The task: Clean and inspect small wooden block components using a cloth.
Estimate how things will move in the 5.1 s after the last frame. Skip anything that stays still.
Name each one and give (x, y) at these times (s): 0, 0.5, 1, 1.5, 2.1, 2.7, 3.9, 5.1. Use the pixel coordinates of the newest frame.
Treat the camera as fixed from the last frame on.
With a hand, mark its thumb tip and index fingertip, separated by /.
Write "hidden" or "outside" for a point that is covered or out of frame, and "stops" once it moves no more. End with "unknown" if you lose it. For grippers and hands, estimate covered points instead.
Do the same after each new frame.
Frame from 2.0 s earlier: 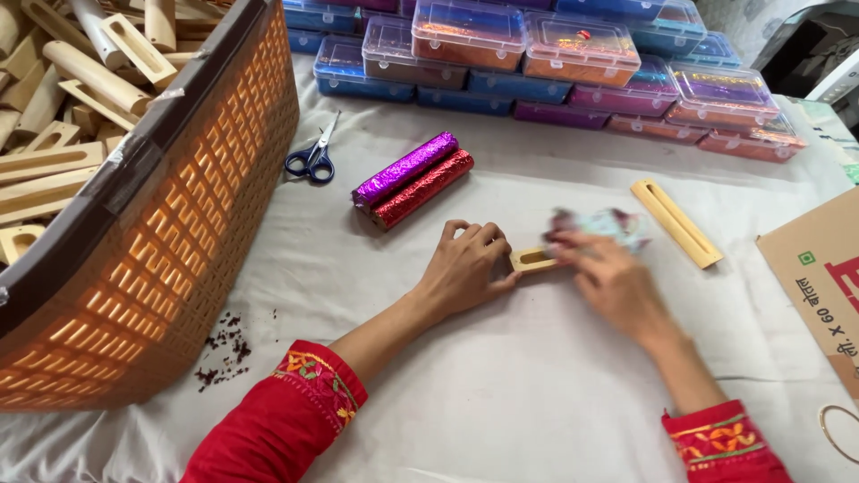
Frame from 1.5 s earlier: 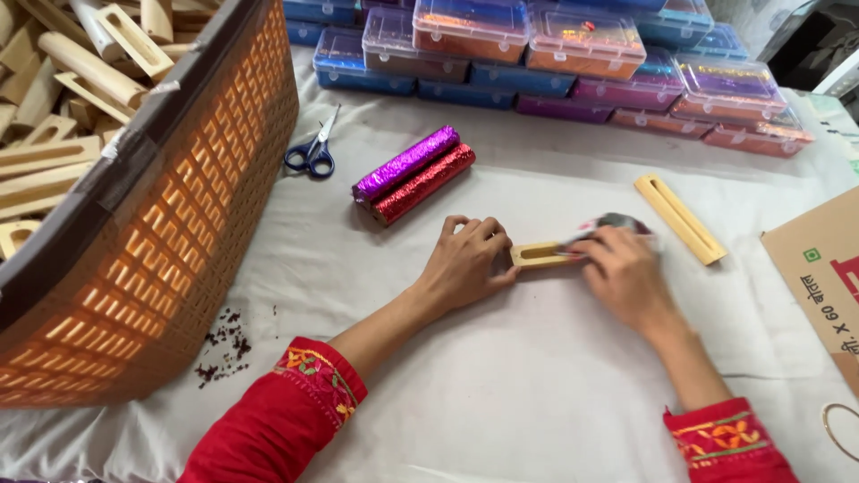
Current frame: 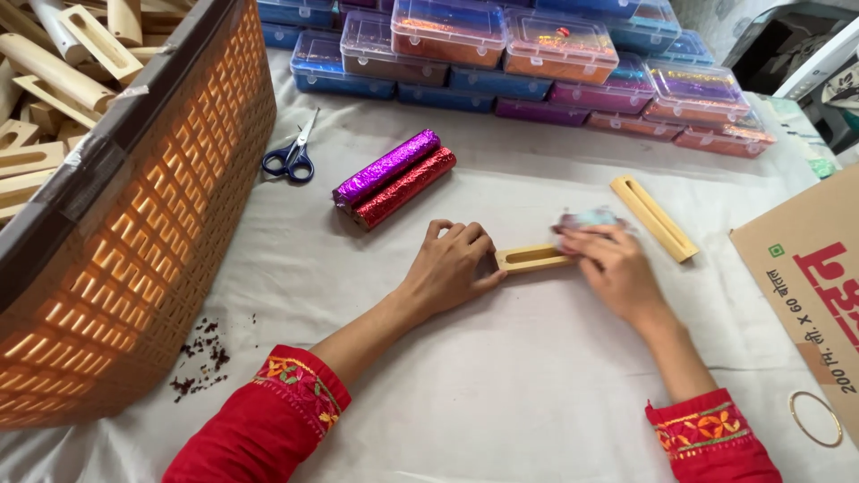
light blue floral cloth: (592, 225) (596, 221) (603, 222) (602, 230) (609, 228) (577, 230) (554, 232) (594, 223)
right hand: (582, 259)/(566, 242) (575, 256)/(565, 248) (577, 255)/(573, 248) (578, 257)/(570, 248) (582, 255)/(575, 247) (554, 269)/(531, 248) (540, 279)/(514, 256) (582, 255)/(576, 246)

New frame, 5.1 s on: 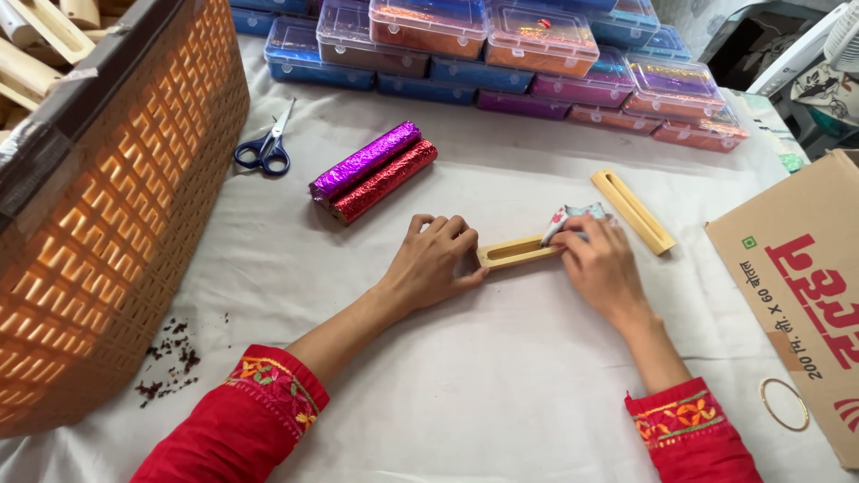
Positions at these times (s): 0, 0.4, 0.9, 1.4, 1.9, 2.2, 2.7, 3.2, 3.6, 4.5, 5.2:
light blue floral cloth: (576, 219) (573, 217) (585, 225) (581, 217) (575, 223) (567, 219) (567, 214) (573, 219) (527, 233) (574, 225) (540, 223)
slotted wooden block: (525, 248) (524, 246) (522, 251) (521, 248) (519, 254) (520, 249) (521, 244) (521, 248) (510, 216) (517, 245) (491, 244)
left hand: (484, 273)/(468, 249) (484, 273)/(467, 247) (483, 275)/(464, 252) (488, 270)/(471, 252) (487, 275)/(473, 254) (489, 273)/(473, 252) (487, 267)/(471, 248) (487, 268)/(472, 248) (475, 246)/(457, 229) (480, 267)/(471, 249) (482, 259)/(468, 245)
right hand: (564, 251)/(558, 241) (571, 247)/(557, 235) (561, 252)/(548, 240) (556, 254)/(549, 244) (549, 257)/(542, 249) (548, 258)/(538, 249) (565, 247)/(550, 225) (556, 256)/(545, 243) (527, 277)/(509, 259) (542, 263)/(532, 252) (533, 262)/(510, 239)

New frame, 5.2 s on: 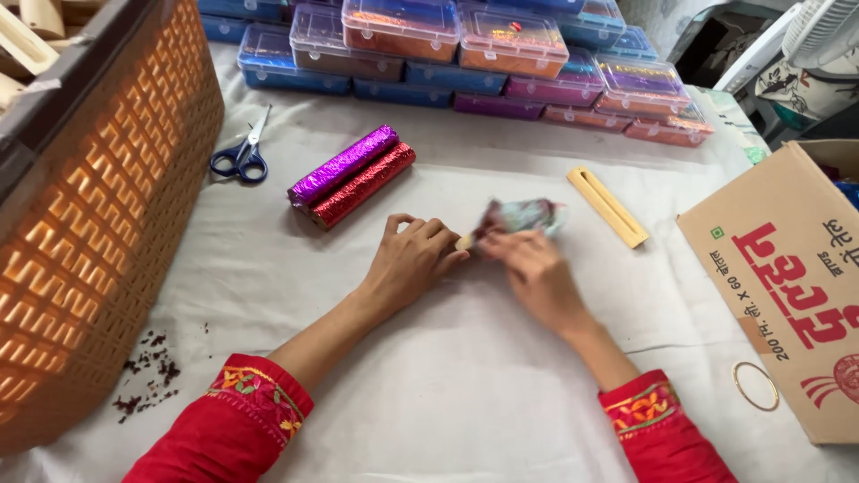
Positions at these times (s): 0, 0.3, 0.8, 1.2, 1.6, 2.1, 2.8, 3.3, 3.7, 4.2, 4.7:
light blue floral cloth: (519, 220) (548, 209) (540, 218) (539, 222) (543, 214) (543, 219) (547, 221) (517, 224) (547, 230) (565, 251) (563, 263)
slotted wooden block: (472, 243) (501, 236) (495, 247) (498, 244) (498, 247) (495, 246) (499, 246) (473, 252) (498, 246) (504, 239) (502, 248)
left hand: (465, 257)/(450, 244) (465, 257)/(459, 244) (469, 274)/(456, 249) stops
right hand: (514, 259)/(491, 237) (547, 243)/(530, 219) (533, 250)/(519, 238) (531, 254)/(521, 246) (534, 248)/(512, 230) (529, 251)/(508, 236) (538, 251)/(519, 232) (507, 264)/(488, 249) (535, 247)/(530, 242) (531, 268)/(526, 272) (511, 251)/(484, 218)

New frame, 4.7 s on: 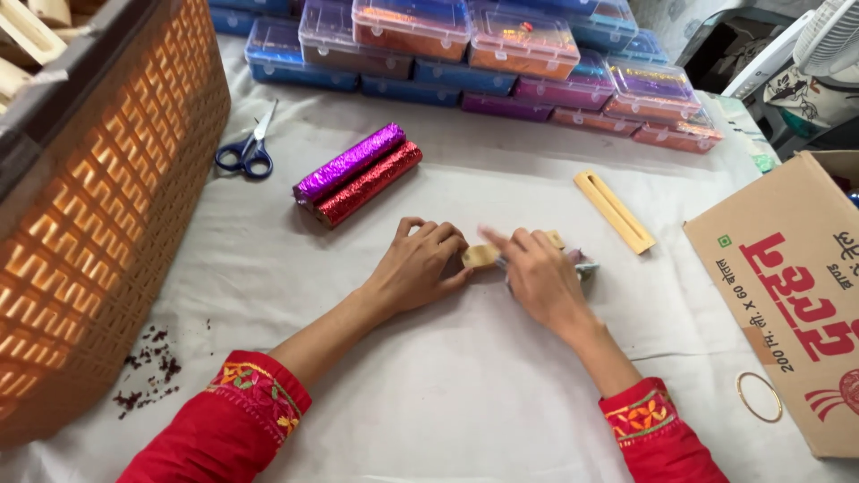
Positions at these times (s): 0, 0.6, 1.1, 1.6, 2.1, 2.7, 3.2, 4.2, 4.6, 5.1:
light blue floral cloth: (569, 266) (549, 255) (553, 240) (562, 227) (550, 222) (527, 235) (516, 233) (505, 232) (553, 227) (554, 225)
right hand: (516, 253)/(489, 219) (530, 251)/(515, 239) (543, 245)/(527, 227) (554, 247)/(538, 230) (553, 239)/(537, 224) (512, 271)/(494, 256) (500, 270)/(487, 258) (484, 269)/(469, 250) (534, 253)/(520, 236) (541, 255)/(525, 239)

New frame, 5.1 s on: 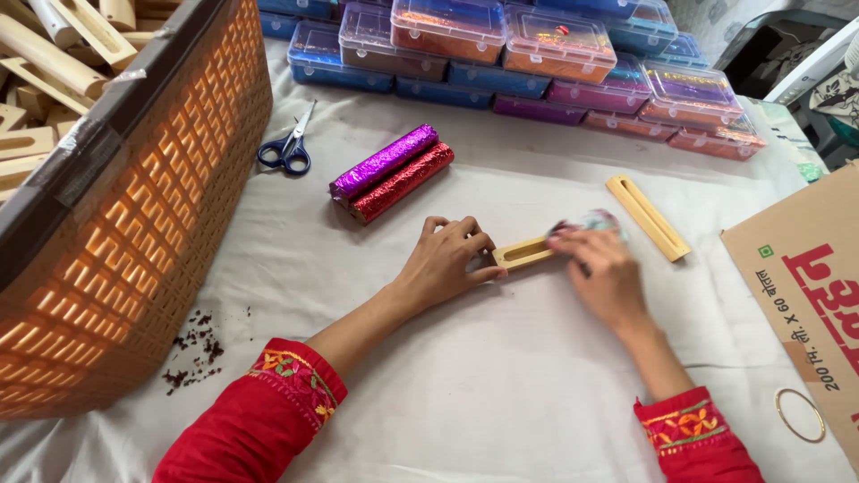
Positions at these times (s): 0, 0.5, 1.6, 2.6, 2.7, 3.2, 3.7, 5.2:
light blue floral cloth: (587, 229) (583, 229) (586, 221) (597, 230) (588, 223) (601, 224) (580, 231) (604, 255)
slotted wooden block: (537, 250) (534, 248) (535, 244) (540, 252) (537, 247) (541, 250) (536, 253) (515, 223)
slotted wooden block: (648, 217) (648, 217) (648, 217) (648, 217) (648, 217) (648, 217) (648, 217) (541, 241)
left hand: (505, 274)/(485, 255) (505, 274)/(487, 254) (502, 261)/(495, 238) (506, 274)/(490, 253) (504, 266)/(494, 242) (502, 264)/(492, 247) (501, 271)/(498, 244) (494, 243)/(483, 195)
right hand: (573, 259)/(557, 243) (567, 258)/(552, 241) (579, 247)/(567, 232) (586, 249)/(579, 238) (575, 249)/(567, 232) (589, 246)/(575, 231) (557, 256)/(550, 247) (593, 258)/(588, 230)

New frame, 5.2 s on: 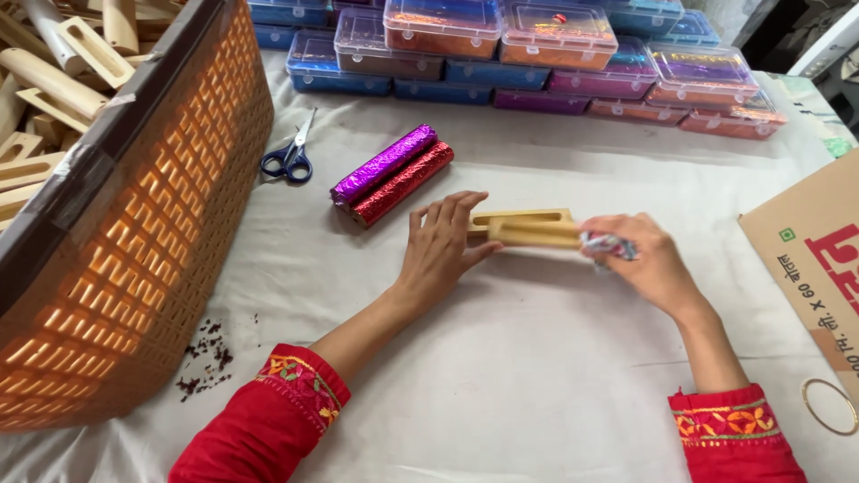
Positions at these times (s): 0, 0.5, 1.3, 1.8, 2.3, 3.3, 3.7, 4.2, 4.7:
light blue floral cloth: (607, 247) (553, 247) (593, 228) (576, 235) (578, 231) (548, 234) (536, 238) (581, 230) (616, 219)
slotted wooden block: (541, 235) (532, 248) (538, 246) (539, 248) (537, 247) (550, 247) (566, 244) (542, 247) (543, 251)
left hand: (492, 240)/(478, 191) (500, 271)/(492, 256) (499, 274)/(493, 237) (500, 273)/(491, 235) (498, 272)/(494, 243) (495, 275)/(495, 233) (509, 278)/(502, 236) (504, 285)/(510, 257) (506, 274)/(496, 253)
right hand: (596, 250)/(588, 222) (538, 264)/(545, 243) (577, 252)/(567, 238) (575, 258)/(556, 241) (583, 254)/(561, 240) (535, 277)/(514, 262) (536, 274)/(519, 257) (559, 254)/(551, 243) (577, 236)/(584, 217)

